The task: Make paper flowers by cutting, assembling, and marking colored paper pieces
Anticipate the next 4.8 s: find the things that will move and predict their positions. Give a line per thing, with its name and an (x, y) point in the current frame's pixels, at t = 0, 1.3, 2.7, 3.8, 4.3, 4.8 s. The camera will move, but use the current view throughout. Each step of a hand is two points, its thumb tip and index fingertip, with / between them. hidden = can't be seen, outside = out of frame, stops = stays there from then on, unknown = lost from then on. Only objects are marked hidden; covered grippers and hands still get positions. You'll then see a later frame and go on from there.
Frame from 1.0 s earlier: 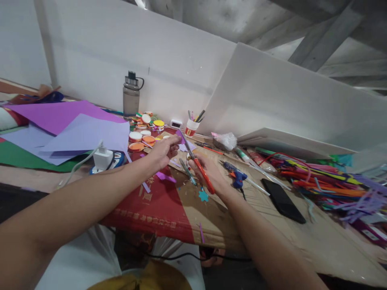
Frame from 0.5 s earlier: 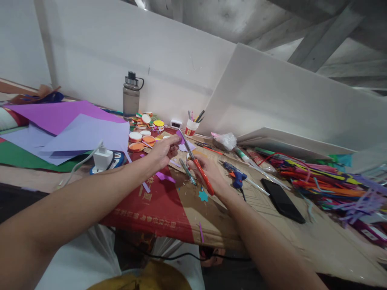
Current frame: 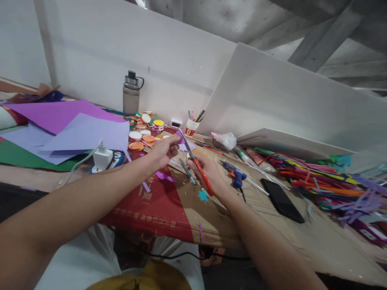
scissors with red and yellow handles: hidden (214, 147) (208, 151) (209, 154) stops
small purple paper piece: (180, 136) (192, 154) (197, 158) (194, 155) (196, 160) (193, 149)
left hand: (181, 139)/(178, 138) (195, 155)/(189, 157) (190, 157)/(198, 157) (197, 154)/(192, 157) (198, 160)/(194, 164) (196, 147)/(191, 150)

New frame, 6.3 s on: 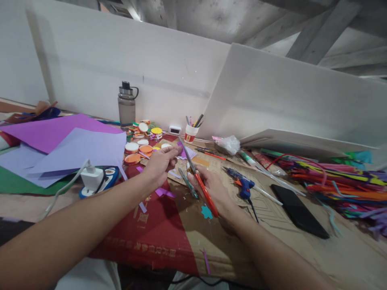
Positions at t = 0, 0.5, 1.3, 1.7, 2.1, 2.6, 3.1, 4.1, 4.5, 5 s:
scissors with red and yellow handles: (196, 175) (196, 175) (207, 167) (210, 164) (215, 162) (214, 162) (211, 164) (202, 173) (201, 173) (215, 163)
small purple paper piece: (180, 147) (180, 148) (185, 153) (196, 164) (197, 164) (195, 162) (186, 153) (185, 151) (185, 152) (190, 165)
left hand: (184, 148)/(179, 152) (183, 148)/(178, 153) (188, 152)/(185, 156) (190, 174)/(197, 172) (195, 168)/(195, 162) (201, 164)/(194, 166) (191, 153)/(185, 156) (190, 152)/(185, 154) (190, 153)/(184, 155) (195, 165)/(188, 167)
right hand: (187, 177)/(188, 177) (187, 178)/(188, 179) (197, 164)/(199, 172) (202, 161)/(201, 166) (198, 166)/(204, 167) (196, 168)/(203, 159) (199, 170)/(200, 160) (192, 176)/(196, 180) (191, 177)/(195, 180) (199, 167)/(205, 156)

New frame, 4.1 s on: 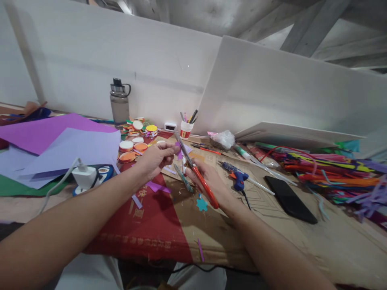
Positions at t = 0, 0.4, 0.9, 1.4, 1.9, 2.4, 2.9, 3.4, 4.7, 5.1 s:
scissors with red and yellow handles: (195, 168) (194, 168) (207, 158) (202, 163) (210, 159) (195, 167) stops
small purple paper piece: (178, 147) (177, 148) (183, 161) (187, 173) (192, 167) (180, 149) stops
left hand: (183, 148)/(178, 150) (182, 149)/(177, 151) (188, 160)/(182, 163) (191, 172)/(188, 173) (196, 167)/(190, 171) (185, 149)/(179, 153) (185, 150)/(180, 154) stops
right hand: (185, 172)/(189, 175) (184, 172)/(189, 175) (192, 162)/(198, 151) (189, 166)/(195, 155) (194, 161)/(200, 153) (185, 168)/(185, 161) (183, 169)/(183, 164) (182, 167)/(181, 163) (182, 169)/(183, 167) (183, 170)/(184, 170)

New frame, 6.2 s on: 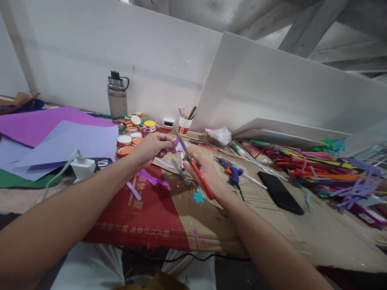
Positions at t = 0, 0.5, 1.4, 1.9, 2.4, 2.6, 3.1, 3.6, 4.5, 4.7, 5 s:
scissors with red and yellow handles: (192, 163) (192, 163) (191, 164) (190, 165) (190, 165) (190, 166) (193, 163) (193, 162) (192, 163) (192, 163) (204, 152)
small purple paper piece: (176, 143) (175, 145) (172, 146) (171, 147) (172, 148) (171, 146) (175, 140) (177, 141) (176, 142) (176, 143) (185, 154)
left hand: (180, 144)/(176, 147) (176, 147)/(171, 150) (172, 150)/(167, 149) (173, 149)/(168, 149) (170, 150)/(167, 149) (169, 150)/(167, 149) (175, 144)/(171, 145) (179, 145)/(175, 145) (179, 145)/(175, 145) (179, 145)/(174, 146) (186, 155)/(184, 157)
right hand: (183, 164)/(182, 162) (183, 165)/(183, 168) (181, 168)/(186, 171) (181, 168)/(187, 172) (180, 168)/(188, 173) (181, 170)/(187, 173) (184, 163)/(184, 165) (184, 162)/(184, 167) (184, 162)/(185, 169) (183, 164)/(185, 170) (191, 155)/(194, 149)

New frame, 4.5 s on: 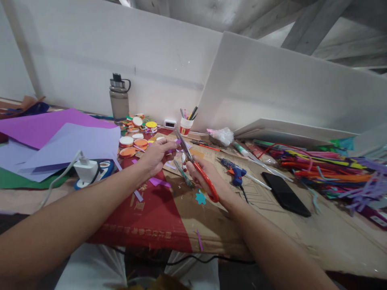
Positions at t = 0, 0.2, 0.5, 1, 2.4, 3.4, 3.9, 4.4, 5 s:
scissors with red and yellow handles: (194, 164) (194, 164) (206, 152) (205, 152) hidden (204, 153) stops
small purple paper piece: (178, 143) (178, 144) (187, 155) (188, 163) (188, 154) (187, 156) stops
left hand: (180, 145)/(176, 146) (180, 146)/(176, 147) (188, 155)/(186, 158) (192, 165)/(189, 168) (192, 154)/(185, 156) (188, 153)/(183, 155) stops
right hand: (186, 163)/(186, 170) (185, 164)/(187, 170) (192, 155)/(196, 150) (191, 161)/(197, 148) unknown

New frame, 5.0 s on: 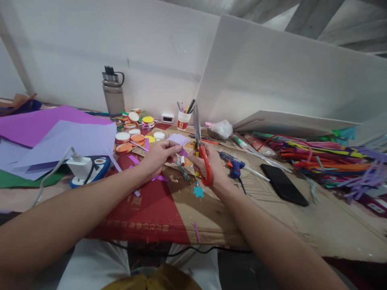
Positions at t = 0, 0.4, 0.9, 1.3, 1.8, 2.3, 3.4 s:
left hand: (183, 147)/(179, 150) (186, 149)/(181, 150) (184, 147)/(179, 148) (185, 149)/(179, 150) (185, 146)/(180, 149) (176, 134)/(174, 137) (186, 166)/(189, 168)

